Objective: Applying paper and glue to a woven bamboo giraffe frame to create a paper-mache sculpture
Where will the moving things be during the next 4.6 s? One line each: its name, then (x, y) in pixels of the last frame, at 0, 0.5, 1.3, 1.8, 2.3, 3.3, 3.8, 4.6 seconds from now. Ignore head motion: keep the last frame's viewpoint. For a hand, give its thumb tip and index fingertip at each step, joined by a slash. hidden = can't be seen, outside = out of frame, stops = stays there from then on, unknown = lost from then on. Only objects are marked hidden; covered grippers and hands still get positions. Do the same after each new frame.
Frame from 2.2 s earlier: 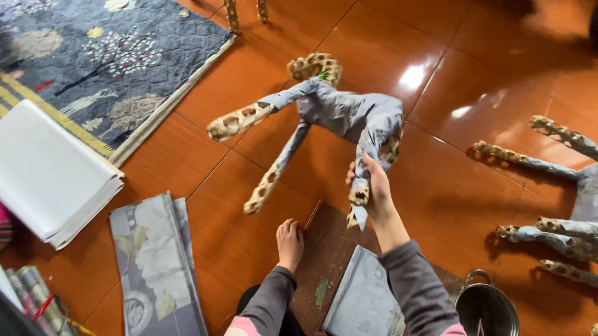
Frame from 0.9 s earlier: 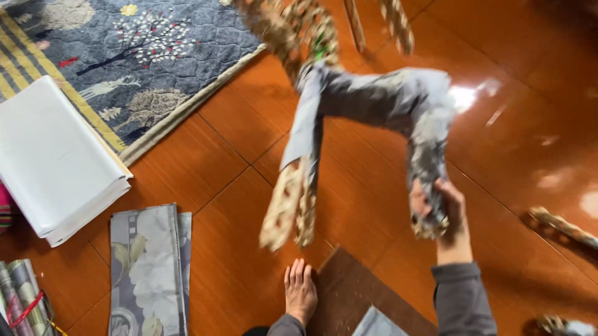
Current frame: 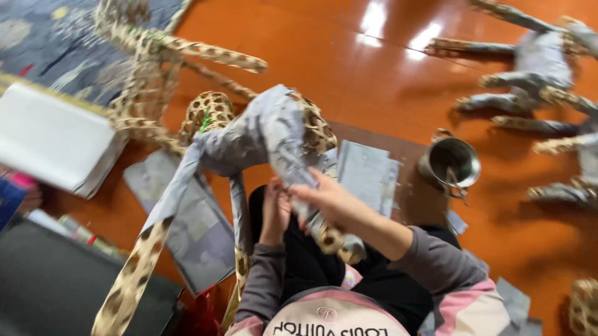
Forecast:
paper-covered bamboo animal frame: (245, 145) (304, 90) outside stops
notched grey patterned paper sheet: hidden (502, 299) (502, 299) (502, 299) (505, 305) (357, 168) (362, 175) (359, 167)
pair of glue chopsticks: (452, 182) (452, 182) (452, 182) (452, 182) (452, 182) (444, 195) (422, 183) (418, 174)
left hand: (279, 184)/(281, 178) (299, 109)/(311, 120) (323, 213)/(324, 212) (329, 210)/(329, 207) (329, 215)/(331, 210) (327, 177)/(329, 179) (327, 189)/(325, 182) (348, 204)/(351, 190)
right hand: (288, 193)/(303, 172) (408, 228)/(410, 205) outside (463, 313)/(454, 318) (446, 301)/(447, 302) (418, 184)/(421, 180) (419, 204)/(425, 196) (413, 197)/(412, 189)

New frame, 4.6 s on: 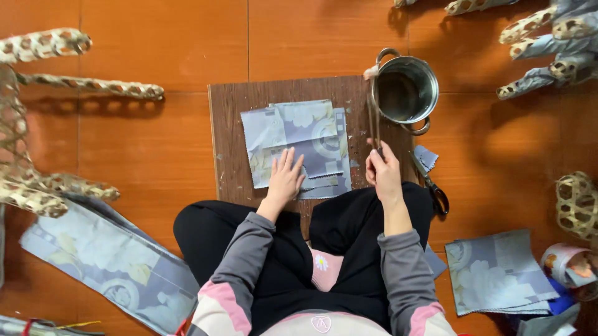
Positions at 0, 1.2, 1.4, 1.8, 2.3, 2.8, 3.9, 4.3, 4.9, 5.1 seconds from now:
notched grey patterned paper sheet: (292, 143) (265, 146) (267, 147) (278, 143) (288, 145) (300, 153) (252, 156) (252, 151) (264, 147) (265, 145)
pair of glue chopsticks: (374, 112) (328, 169) (343, 166) (336, 153) (331, 124) (384, 107) (262, 140) (261, 182) (293, 155) (288, 142)
left hand: (304, 175)/(303, 157) (288, 174)/(298, 154) (284, 172)/(292, 151) (276, 166)/(278, 147) (280, 166)/(279, 147) (262, 168)/(251, 162) (260, 175)/(261, 172) (249, 158)/(259, 163) (260, 167)/(259, 168) (260, 168)/(260, 169)
right hand: (372, 150)/(369, 139) (332, 210)/(334, 192) (347, 203)/(347, 182) (347, 192)/(348, 170) (341, 166)/(342, 146) (381, 140)/(385, 135) (281, 180)/(269, 156) (276, 219)/(271, 196) (306, 192)/(301, 172) (303, 177)/(295, 157)

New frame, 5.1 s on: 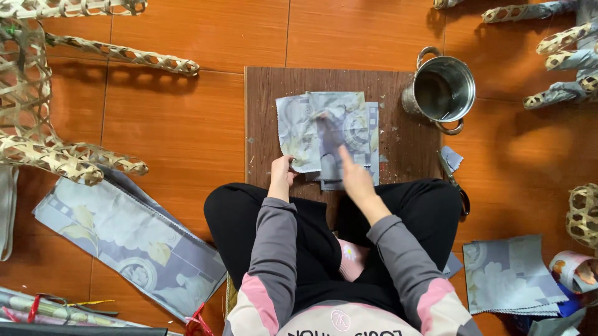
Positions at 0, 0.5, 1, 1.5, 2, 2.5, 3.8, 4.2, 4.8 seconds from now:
woven bamboo giraffe frame with green ties: (24, 84) (24, 84) (24, 84) (24, 84) (24, 84) (24, 84) (24, 84) outside (118, 111)
notched grey patterned paper sheet: (321, 132) (323, 132) (322, 134) (322, 130) (318, 131) (319, 135) (363, 141) (375, 144) (419, 156)
pair of glue chopsticks: (332, 133) (294, 125) (318, 120) (306, 115) (335, 145) (385, 102) (464, 115) stops
left hand: (293, 157)/(290, 158) (295, 158)/(294, 159) (294, 159)/(293, 159) (294, 153)/(292, 153) (291, 156)/(288, 155) (292, 157)/(289, 157) (235, 105)/(219, 102) (136, 22)/outside outside
right hand: (347, 168)/(340, 147) (316, 157)/(306, 138) (331, 159)/(325, 136) (327, 154)/(320, 133) (352, 184)/(348, 161) (385, 135)/(389, 124) (381, 143)/(385, 131) unknown

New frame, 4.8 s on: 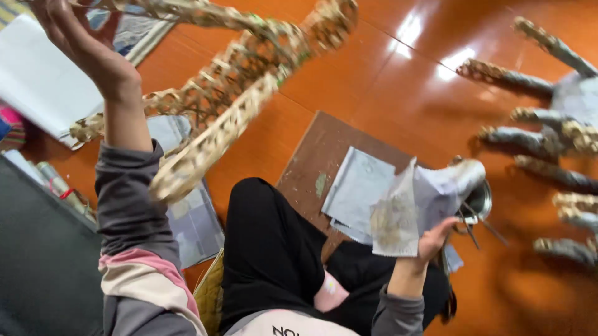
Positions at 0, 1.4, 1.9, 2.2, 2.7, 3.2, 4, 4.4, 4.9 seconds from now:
woven bamboo giraffe frame with green ties: (234, 79) (307, 173) (312, 173) (311, 173) (313, 176) (314, 174) (310, 169) (309, 166) (310, 164)
notched grey patterned paper sheet: (422, 203) (352, 173) (355, 177) (353, 178) (353, 177) (353, 181) (355, 175) (353, 166) (357, 160)
left hand: (69, 6)/outside (327, 142)/(325, 140) (330, 140)/(326, 141) (329, 140)/(326, 141) (334, 133)/(340, 121) (362, 146)/(365, 131) (340, 163)/(347, 152) (343, 138)/(346, 150) (348, 155)/(357, 148)
right hand: (454, 222)/(447, 199) (341, 201)/(333, 184) (411, 165)/(410, 175) (391, 163)/(399, 158) (336, 194)/(352, 165) (333, 200)/(354, 165) (340, 190)/(356, 161) (344, 178)/(362, 150) (347, 176)/(372, 148)

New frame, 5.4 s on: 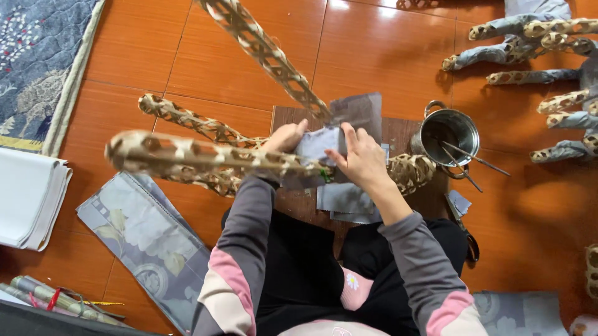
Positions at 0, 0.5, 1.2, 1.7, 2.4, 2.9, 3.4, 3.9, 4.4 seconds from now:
woven bamboo giraffe frame with green ties: (290, 159) (286, 157) (292, 176) (302, 187) (303, 187) (301, 190) (286, 174) (256, 181) (253, 182)
notched grey patterned paper sheet: (329, 138) (326, 129) (327, 180) (330, 197) (331, 202) (331, 205) (300, 173) (264, 170) (255, 167)
left hand: (310, 120)/(307, 138) (325, 165)/(313, 150) (328, 169)/(326, 130) (359, 179)/(353, 162) (349, 184)/(343, 137) (348, 177)/(351, 169) (326, 193)/(342, 157) (268, 244)/(300, 180) (262, 244)/(294, 182)
right hand: (327, 153)/(344, 125) (328, 132)/(346, 112) (346, 187)/(350, 166) (372, 167)/(371, 173) (350, 194)/(349, 163) (383, 162)/(371, 160) (365, 250)/(375, 235) (353, 259)/(350, 258) (351, 257)/(345, 253)

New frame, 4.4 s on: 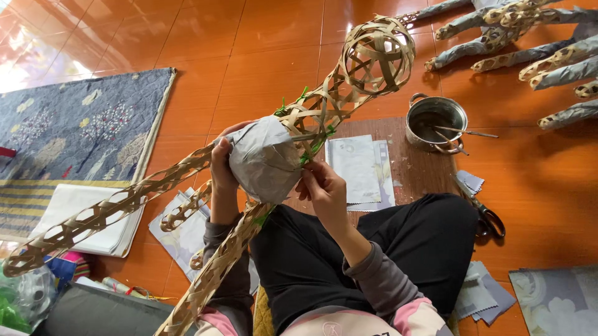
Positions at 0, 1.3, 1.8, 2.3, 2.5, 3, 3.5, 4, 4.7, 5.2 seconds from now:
woven bamboo giraffe frame with green ties: (262, 168) (250, 95) (278, 150) (249, 117) stops
notched grey patterned paper sheet: (264, 160) (206, 100) (253, 147) (227, 118) stops
pair of glue chopsticks: (459, 136) (459, 136) (459, 136) (459, 136) (459, 136) (459, 136) (447, 137) (439, 127) (386, 159) (341, 174)
folded pale grey paper sheet: (353, 168) (353, 168) (353, 168) (353, 168) (353, 168) (353, 168) (365, 186) (359, 187) (367, 179) (369, 180)
left hand: (227, 140)/(255, 119) (226, 161)/(232, 148) (246, 181)/(254, 182) (244, 188)/(253, 189) (241, 183)/(246, 183) (348, 201)/(338, 200) (344, 194)/(344, 186) (335, 195)/(331, 187) (335, 192)/(337, 188) (341, 202)/(341, 198)
right hand: (306, 172)/(302, 170) (325, 183)/(312, 175) (322, 189)/(315, 198) (312, 187)/(315, 170) (359, 201)/(360, 183) (407, 160)/(406, 147) (454, 154)/(458, 157) (441, 157)/(433, 155) (403, 188)/(400, 181) (361, 204)/(354, 186)

